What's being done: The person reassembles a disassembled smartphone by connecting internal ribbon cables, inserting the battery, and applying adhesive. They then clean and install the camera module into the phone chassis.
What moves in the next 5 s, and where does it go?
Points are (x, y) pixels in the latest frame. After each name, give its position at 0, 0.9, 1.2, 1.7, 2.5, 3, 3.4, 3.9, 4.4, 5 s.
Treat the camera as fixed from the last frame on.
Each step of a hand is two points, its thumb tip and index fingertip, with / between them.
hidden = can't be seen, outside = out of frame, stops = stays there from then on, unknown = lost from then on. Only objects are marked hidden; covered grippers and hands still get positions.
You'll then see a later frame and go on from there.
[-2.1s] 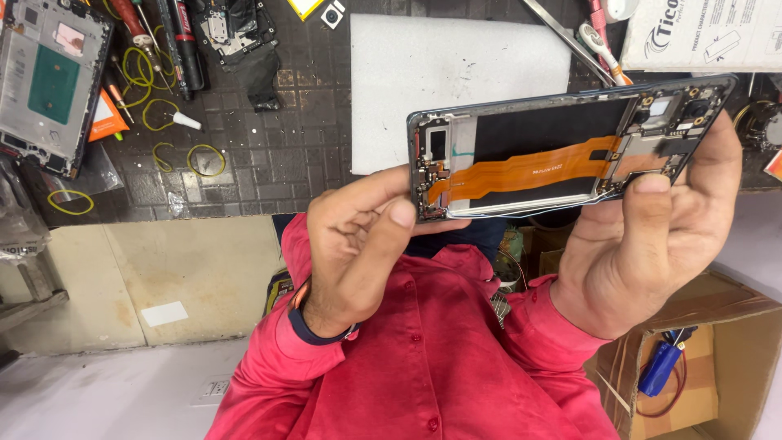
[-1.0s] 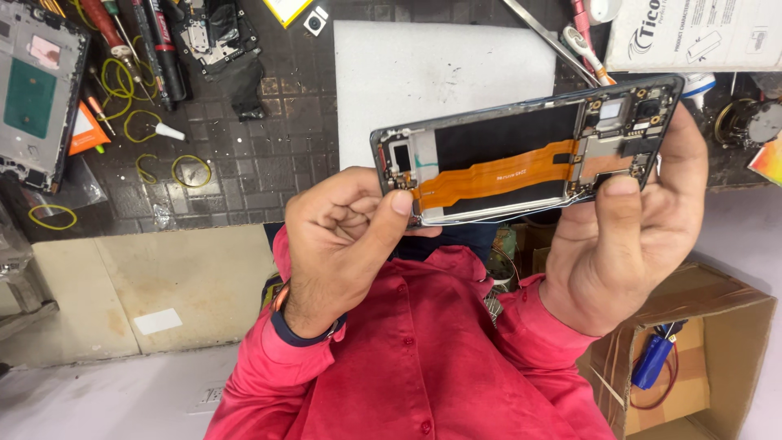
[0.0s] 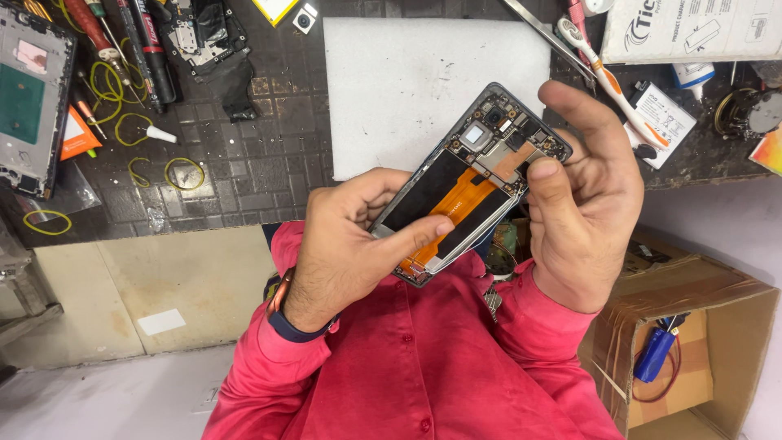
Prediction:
open smartphone chassis: (467, 187) (429, 157) (422, 167) (404, 149) (429, 143) (428, 142) (419, 143) (410, 141) stops
white phone battery: (660, 125) (648, 126) (656, 133) (735, 154) (449, 172) (432, 172) (423, 171) (418, 169) (409, 168) (411, 172)
left hand: (444, 224)/(436, 191) (412, 212)/(418, 131) (410, 202)/(429, 123) (415, 201)/(408, 101) (382, 154)/(421, 119) (386, 152)/(423, 119) (416, 166)/(417, 116) (408, 159)/(418, 116) (393, 174)/(405, 107) (396, 180)/(404, 113)
right hand: (540, 162)/(563, 100) (643, 173)/(692, 124) (641, 177)/(703, 150) (733, 181)/(759, 164) (445, 210)/(503, 135) (424, 211)/(482, 139) (422, 215)/(473, 142) (437, 205)/(481, 156) (433, 209)/(457, 172) (441, 220)/(476, 184)

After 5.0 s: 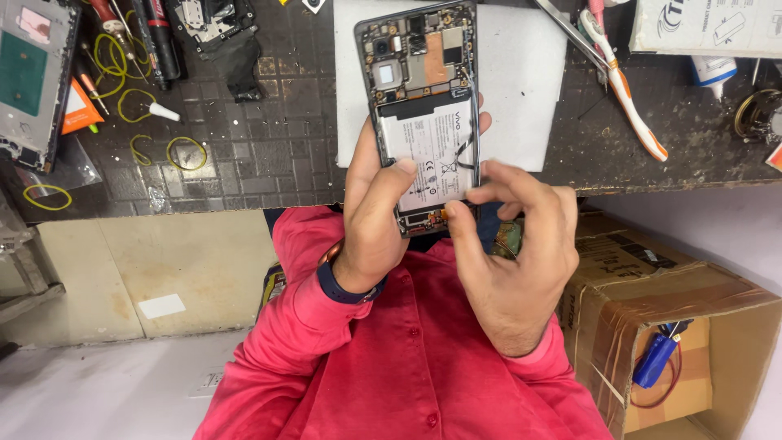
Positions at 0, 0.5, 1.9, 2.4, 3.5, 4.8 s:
open smartphone chassis: (422, 122) (414, 129) (436, 94) stops
white phone battery: (428, 152) (422, 159) (426, 99) (436, 96) (430, 99) (430, 99)
metal tweezers: (569, 29) (569, 29) (569, 29) outside (459, 116) (492, 119)
left hand: (411, 160)/(423, 90) (409, 159)/(417, 113) (423, 109)/(445, 44) (438, 101)/(458, 39) (392, 124)/(382, 86) (390, 126)/(385, 87)
right hand: (454, 204)/(494, 167) (492, 192)/(497, 174) (606, 82)/(616, 58) (584, 31)/(591, 10) (460, 141)/(479, 130) (481, 135)/(507, 132)

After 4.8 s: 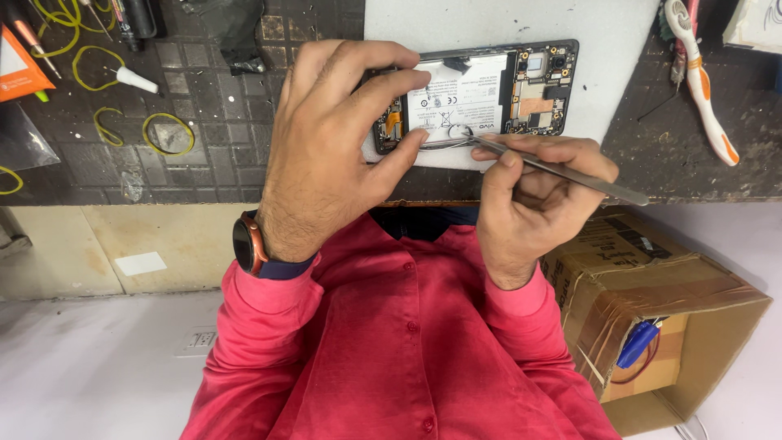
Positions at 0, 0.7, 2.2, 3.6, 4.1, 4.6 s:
metal tweezers: (557, 170) (599, 171) (684, 218) (600, 170) (572, 159) (560, 165)
left hand: (411, 133)/(411, 88) (438, 150)/(438, 118) (566, 195)/(599, 166) (448, 151)/(453, 136) (438, 152)/(444, 141) (427, 152)/(437, 142)
right hand: (513, 148)/(547, 152) (563, 146)/(602, 146) (693, 211)/(711, 194) (559, 158)/(596, 157) (527, 149)/(566, 144) (519, 151)/(557, 149)

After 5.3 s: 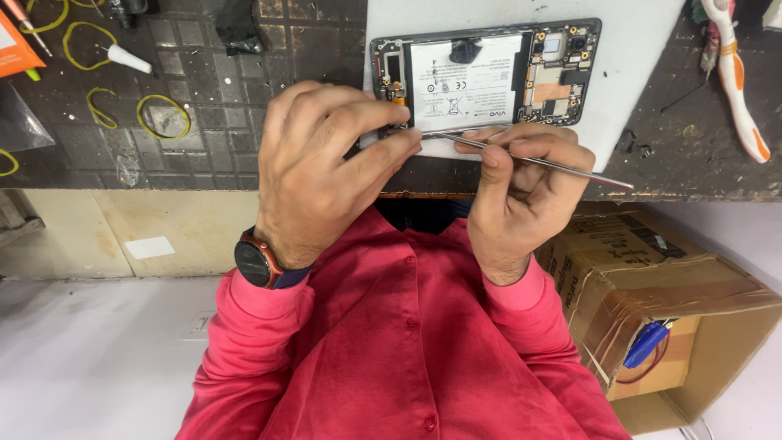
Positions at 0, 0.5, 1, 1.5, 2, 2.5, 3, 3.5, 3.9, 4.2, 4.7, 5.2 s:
metal tweezers: (535, 160) (512, 171) (507, 167) (511, 171) (525, 171) (516, 174) (551, 181) (520, 166) (518, 173) (525, 170) (515, 163) (509, 171)
left hand: (407, 146)/(408, 136) (391, 149)/(395, 135) (390, 149)/(393, 140) (394, 149)/(396, 139) (386, 153)/(398, 145) (387, 157)/(403, 141) (383, 162)/(404, 142) (384, 159)/(405, 144) (385, 157)/(404, 142) stops
right hand: (490, 146)/(522, 146) (468, 155)/(502, 150) (460, 151)/(495, 149) (467, 153)/(503, 156) (481, 153)/(517, 154) (473, 151)/(508, 155) (519, 169)/(551, 158) (472, 150)/(510, 150) (475, 149)/(510, 152) (479, 147)/(514, 151) (469, 143)/(504, 145) (463, 147)/(500, 153)

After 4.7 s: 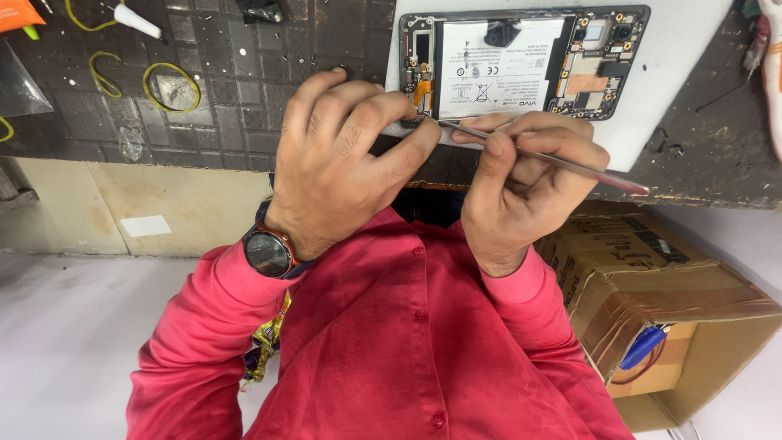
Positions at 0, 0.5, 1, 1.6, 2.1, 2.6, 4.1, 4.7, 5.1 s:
metal tweezers: (544, 156) (536, 165) (542, 156) (550, 149) (545, 156) (548, 153) (549, 160) (617, 162) (651, 160)
left hand: (405, 139)/(424, 130) (405, 143)/(421, 129) (403, 139)/(424, 127) (402, 142)/(426, 130) (404, 141)/(425, 130) (405, 144)/(427, 129) (405, 151)/(424, 131) (405, 151)/(429, 128) (423, 150)/(444, 125)
right hand: (496, 133)/(533, 137) (489, 137)/(529, 145) (482, 138)/(527, 129) (488, 131)/(537, 135) (483, 135)/(533, 133) (486, 130)/(533, 135) (487, 134)/(538, 138) (553, 127)/(605, 139) (590, 122)/(642, 136)

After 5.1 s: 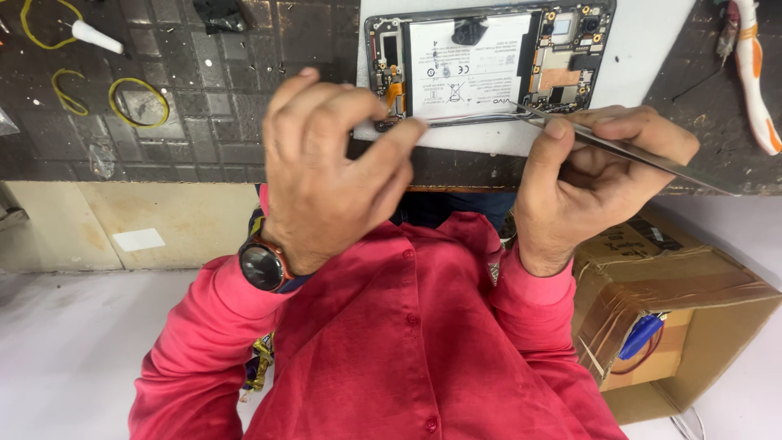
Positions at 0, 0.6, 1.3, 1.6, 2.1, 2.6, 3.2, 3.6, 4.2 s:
metal tweezers: (626, 150) (619, 156) (611, 149) (629, 138) (653, 134) (635, 156) (614, 156) (607, 161) (593, 159)
left hand: (400, 150)/(417, 125) (441, 149)/(473, 117) (441, 148)/(470, 118) (441, 147)/(470, 117) (446, 151)/(473, 121) (449, 146)/(487, 114) (450, 152)/(480, 116) (439, 151)/(471, 115) (437, 151)/(463, 115)
right hand: (564, 115)/(616, 127) (566, 138)/(593, 128) (550, 123)/(566, 127) (561, 117)/(578, 120) (577, 109)/(590, 122) (574, 130)/(591, 131) (559, 131)/(582, 129) (550, 130)/(574, 128) (534, 128)/(562, 126)

